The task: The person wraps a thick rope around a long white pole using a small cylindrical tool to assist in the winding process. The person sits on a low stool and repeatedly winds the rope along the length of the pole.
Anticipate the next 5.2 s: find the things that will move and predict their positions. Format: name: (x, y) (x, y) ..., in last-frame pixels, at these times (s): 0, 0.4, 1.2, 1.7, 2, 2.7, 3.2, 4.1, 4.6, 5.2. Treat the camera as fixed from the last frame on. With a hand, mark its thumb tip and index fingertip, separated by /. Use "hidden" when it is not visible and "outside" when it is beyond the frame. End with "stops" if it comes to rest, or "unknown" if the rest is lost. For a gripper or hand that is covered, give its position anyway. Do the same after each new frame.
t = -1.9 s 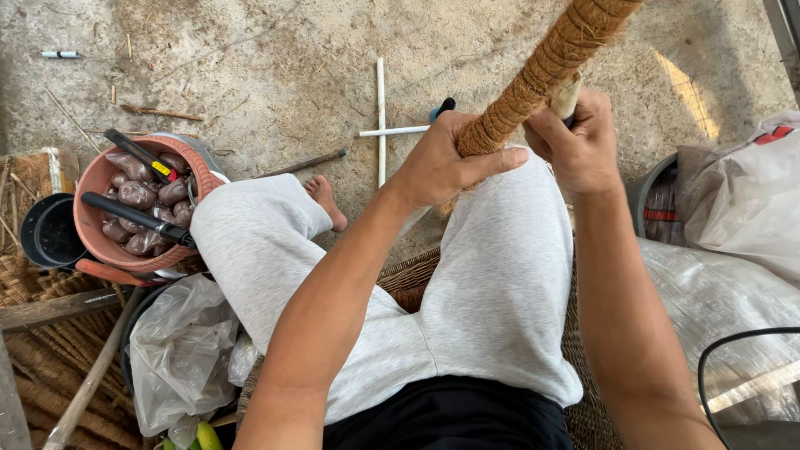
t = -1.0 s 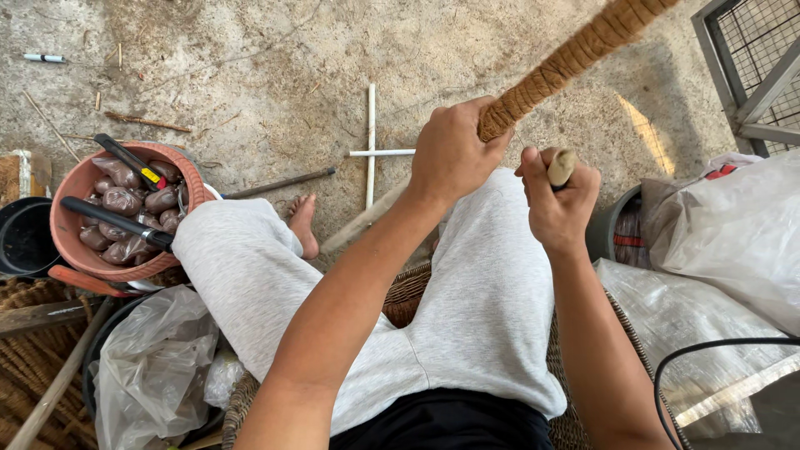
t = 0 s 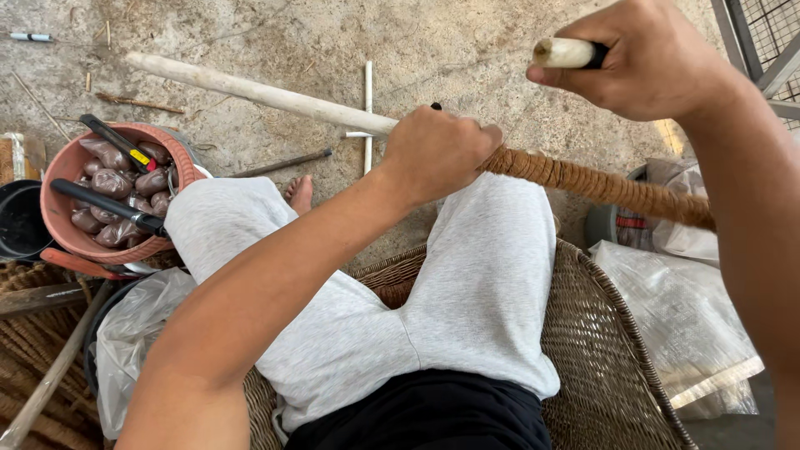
white pole wrapped in brown coir rope: (550, 172) (512, 204) (359, 190) (358, 126) (377, 18) outside outside (470, 171) (402, 260) (334, 146)
short wooden spool stick with black thread: (588, 55) (507, 125) (382, 159) (398, 131) (408, 112) (479, 97) (430, 122) (459, 94) (428, 153) (346, 122)
left hand: (472, 135)/(468, 149) (465, 147)/(454, 149) (342, 145)/(337, 137) (332, 136)/(330, 122) (357, 92)/(349, 104) outside/(377, 1) (428, 34)/(412, 50) (414, 121)/(395, 146) (374, 213)/(342, 211) (300, 147)/(287, 144)
right hand: (533, 79)/(566, 83) (483, 147)/(485, 154) (357, 153)/(358, 168) (360, 128)/(364, 138) (384, 102)/(395, 127) (442, 71)/(458, 116) (435, 107)/(438, 114) (420, 111)/(451, 124) (386, 168)/(413, 182) (321, 128)/(321, 132)

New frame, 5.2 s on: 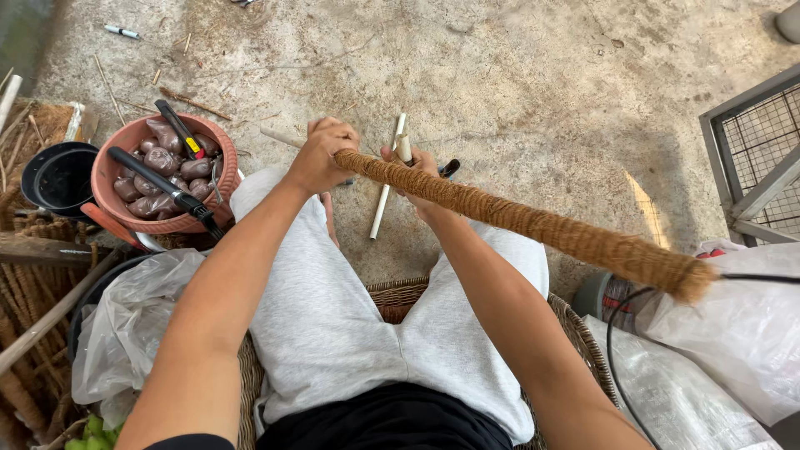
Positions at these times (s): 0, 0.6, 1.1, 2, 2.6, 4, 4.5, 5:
white pole wrapped in brown coir rope: (390, 174) (398, 59) (410, 54) (567, 171) (480, 233) (392, 64) (404, 95) (405, 77)
short wooden spool stick with black thread: (406, 156) (462, 120) (489, 153) (569, 92) (514, 169) (487, 118) (490, 148) (545, 176)
left hand: (362, 169)/(353, 165) (407, 96)/(391, 120) (423, 74)/(415, 104) (502, 140)/(489, 146) (476, 168)/(445, 172) (431, 121)/(408, 140) (435, 150)/(422, 170) (429, 125)/(422, 146)
right hand: (385, 157)/(383, 160) (433, 108)/(441, 130) (465, 133)/(472, 165) (551, 100)/(573, 104) (483, 173)/(501, 195) (453, 111)/(467, 146) (465, 135)/(471, 169) (514, 146)/(531, 195)

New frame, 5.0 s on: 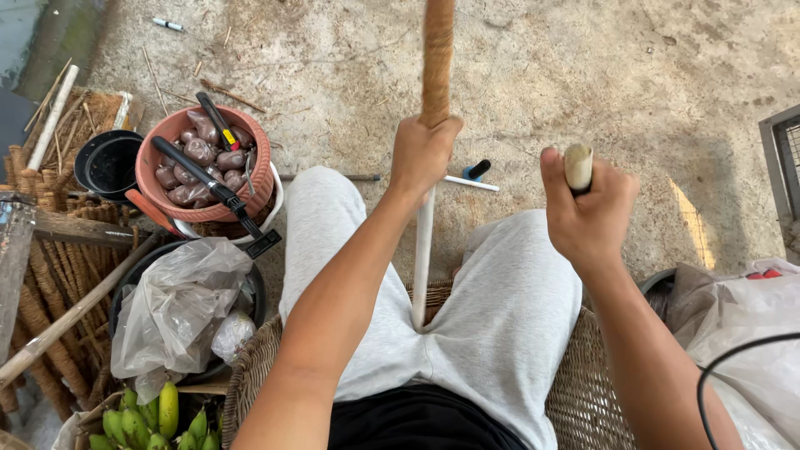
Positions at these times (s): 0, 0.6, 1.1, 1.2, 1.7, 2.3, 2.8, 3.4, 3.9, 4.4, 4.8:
white pole wrapped in brown coir rope: (436, 75) (622, 116) (530, 265) (510, 277) (430, 223) (461, 161) (467, 87) (466, 73) (446, 79) (446, 79) (452, 66)
short wooden spool stick with black thread: (579, 183) (574, 185) (589, 158) (574, 175) (449, 202) (464, 182) (537, 147) (567, 142) (542, 149) (546, 157) (572, 163)
left hand: (459, 125)/(449, 146) (544, 122)/(526, 128) (483, 210)/(466, 211) (476, 216)/(459, 213) (414, 180)/(403, 176) (424, 164)/(412, 171) (471, 146)/(459, 162) (489, 150)/(472, 161) (469, 148)/(452, 172) (470, 149)/(454, 170) (471, 138)/(454, 162)
right hand: (548, 150)/(562, 202) (576, 168)/(595, 180) (550, 170)/(576, 181) (539, 187)/(559, 202) (432, 198)/(428, 208) (449, 167)/(453, 184) (512, 135)/(519, 161) (539, 117)/(550, 150) (512, 134)/(521, 165) (523, 134)/(524, 168) (544, 146)/(548, 184)

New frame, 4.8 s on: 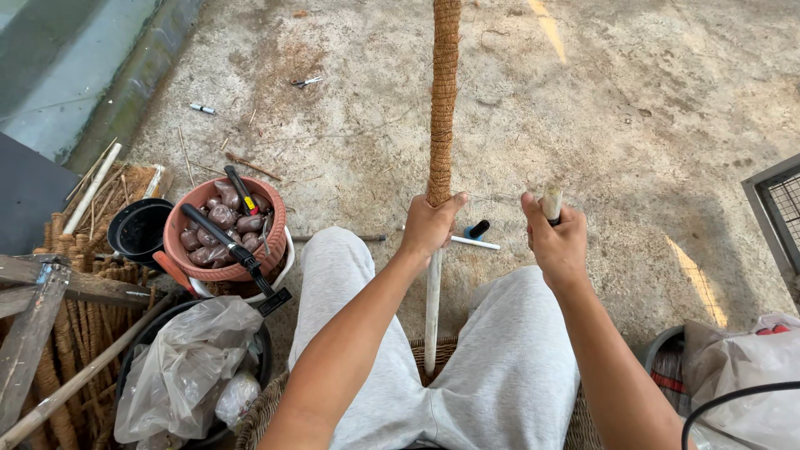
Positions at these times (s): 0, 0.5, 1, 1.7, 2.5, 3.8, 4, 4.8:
white pole wrapped in brown coir rope: (441, 140) (601, 137) (578, 281) (438, 311) (459, 113) (433, 174) (446, 168) (617, 204)
short wooden spool stick with black thread: (552, 214) (536, 253) (591, 197) (465, 278) (472, 181) (525, 201) (538, 209) (558, 239)
left hand: (462, 197)/(449, 218) (530, 175)/(519, 174) (510, 227)/(500, 235) (443, 272)/(425, 264) (437, 172)/(431, 189) (459, 212)/(441, 226) (466, 205)/(449, 221) (561, 210)/(548, 215)
right hand: (526, 200)/(534, 234) (528, 240)/(529, 244) (555, 205)/(566, 207) (444, 272)/(450, 289) (451, 171)/(453, 197) (500, 185)/(505, 213) (511, 191)/(520, 225) (565, 223)/(580, 232)

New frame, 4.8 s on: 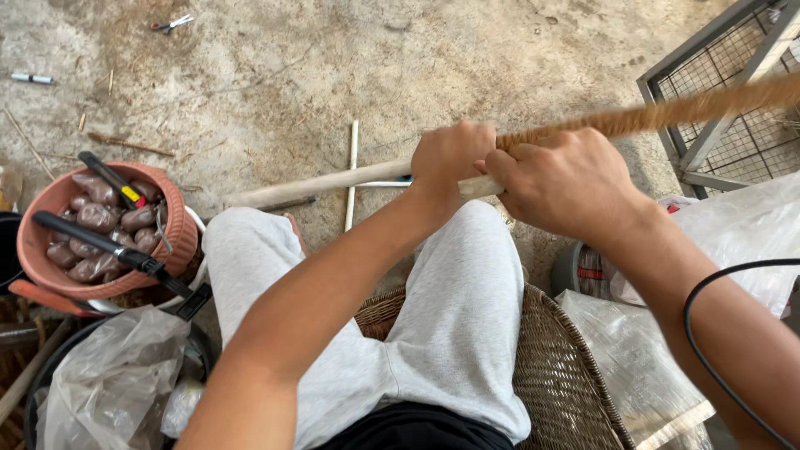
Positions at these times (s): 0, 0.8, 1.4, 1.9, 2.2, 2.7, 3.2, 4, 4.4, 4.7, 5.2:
white pole wrapped in brown coir rope: (550, 132) (371, 275) (310, 259) (253, 119) (262, 71) outside (347, 54) (360, 71) (365, 73) (394, 26) (535, 105)
short wooden spool stick with black thread: (492, 185) (381, 224) (303, 208) (317, 165) (337, 133) (446, 32) (449, 122) (439, 161) (443, 154) (535, 151) (477, 183)
left hand: (493, 147)/(480, 153) (353, 230)/(337, 228) (277, 223)/(275, 216) (278, 180)/(274, 181) (294, 151)/(289, 177) (378, 62)/(346, 89) (385, 136)/(367, 153) (392, 174)/(374, 189) (393, 150)/(385, 172) (416, 93)/(402, 124) (471, 137)/(448, 136)
right hand: (498, 166)/(515, 173) (354, 233)/(368, 248) (280, 214)/(286, 229) (292, 170)/(310, 181) (309, 137)/(335, 154) (406, 26)/(435, 68) (417, 116)/(435, 141) (414, 157)/(428, 178) (418, 148)/(421, 167) (507, 131)/(513, 172) (475, 161)/(493, 180)

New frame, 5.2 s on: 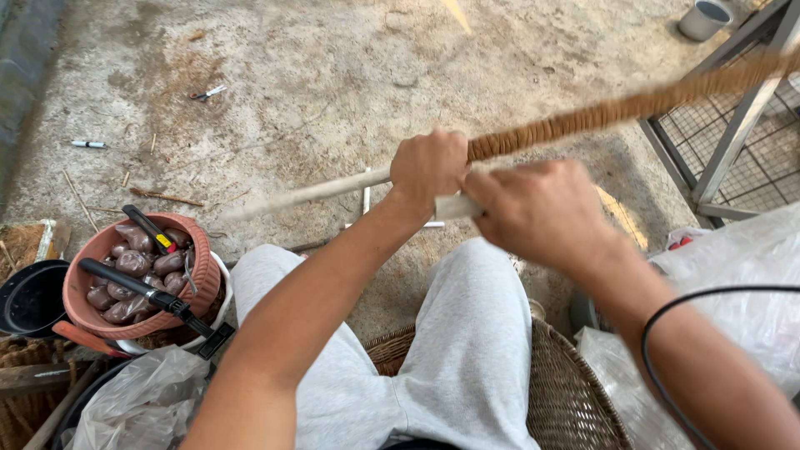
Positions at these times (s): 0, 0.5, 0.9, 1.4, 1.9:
white pole wrapped in brown coir rope: (525, 136) (476, 285) (437, 316) (356, 283) (335, 156)
short wooden spool stick with black thread: (472, 205) (488, 180) (451, 243) (375, 257) (393, 212)
left hand: (469, 168)/(448, 168) (420, 240)/(411, 240) (408, 264)/(392, 263) (341, 231)/(337, 230) (356, 207)/(349, 224)
right hand: (469, 185)/(487, 202) (459, 197)/(494, 206) (429, 260)/(432, 266) (352, 252)/(354, 265) (369, 210)/(380, 226)

